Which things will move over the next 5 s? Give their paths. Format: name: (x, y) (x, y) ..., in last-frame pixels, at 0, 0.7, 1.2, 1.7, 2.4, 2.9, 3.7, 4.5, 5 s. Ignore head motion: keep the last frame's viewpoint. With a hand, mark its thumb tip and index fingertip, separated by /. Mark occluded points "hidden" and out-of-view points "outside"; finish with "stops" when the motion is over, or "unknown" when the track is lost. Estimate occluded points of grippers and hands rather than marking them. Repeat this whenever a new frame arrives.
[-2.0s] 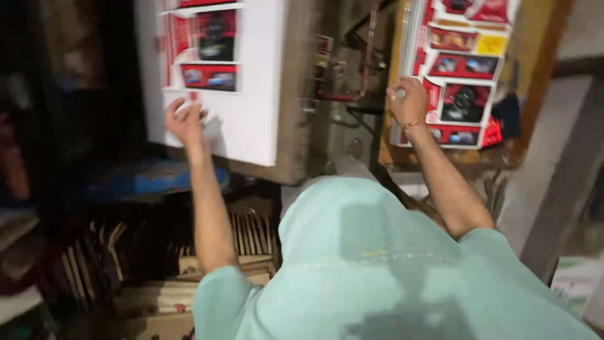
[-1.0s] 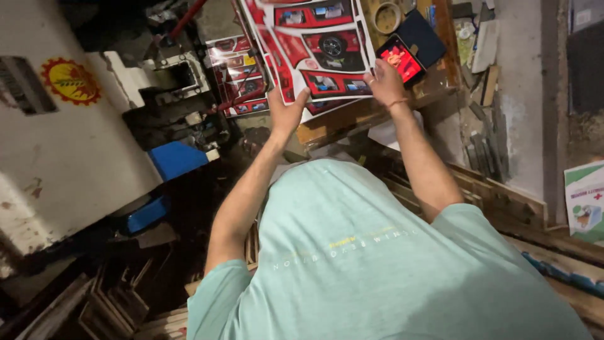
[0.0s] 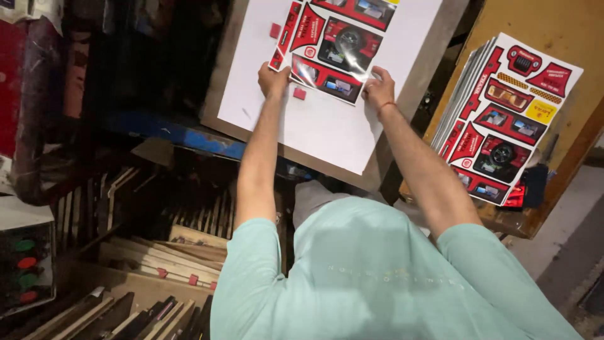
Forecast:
red car sticker sheet: (510, 118) (510, 118) (497, 111) (471, 104) (324, 27) (315, 17) (315, 17) (315, 17) hidden
red car sticker sheet: hidden hidden hidden (512, 125) (512, 125) (512, 125) (530, 121) (384, 68) (317, 22)
left hand: (288, 67)/(280, 67) (337, 122)/(332, 113) (459, 181)/(456, 171) (469, 153)/(471, 133) (275, 77)/(267, 76) (265, 76)/(254, 72) (467, 180)/(462, 167) (316, 107)/(311, 100) (274, 79)/(267, 80)
right hand: (370, 85)/(372, 66) (439, 171)/(452, 174) (458, 168)/(460, 164) (468, 174)/(463, 152) (351, 85)/(356, 74) (436, 114)/(439, 110) (469, 172)/(467, 168) (411, 125)/(416, 100) (352, 87)/(355, 68)

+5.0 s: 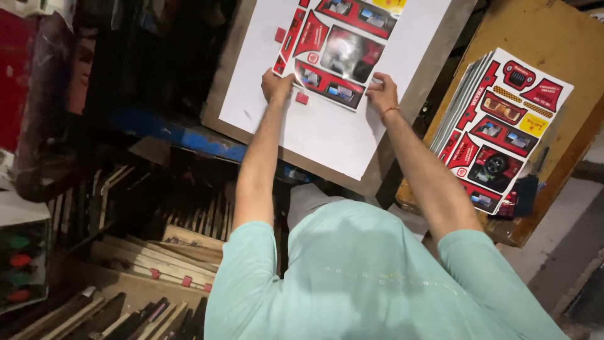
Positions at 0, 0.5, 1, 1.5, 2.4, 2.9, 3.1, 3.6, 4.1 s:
red car sticker sheet: (345, 24) outside hidden hidden hidden hidden hidden hidden hidden
red car sticker sheet: (500, 132) (500, 132) (516, 142) (533, 123) outside outside outside hidden hidden
red car sticker sheet: hidden hidden hidden (505, 130) (505, 130) (505, 130) (505, 130) (497, 120) (482, 112)
left hand: (293, 75)/(286, 75) (309, 107)/(299, 96) (444, 199)/(449, 186) (511, 170)/(513, 154) (292, 57)/(285, 56) (263, 75)/(253, 66) (335, 103)/(328, 93) (461, 191)/(459, 181) (487, 150)/(500, 121)
right hand: (369, 91)/(373, 73) (456, 171)/(467, 175) (454, 174)/(458, 175) (494, 193)/(489, 178) (372, 82)/(377, 65) (444, 133)/(452, 135) (436, 168)/(449, 172) (466, 175)/(465, 170) (476, 174)/(469, 157)

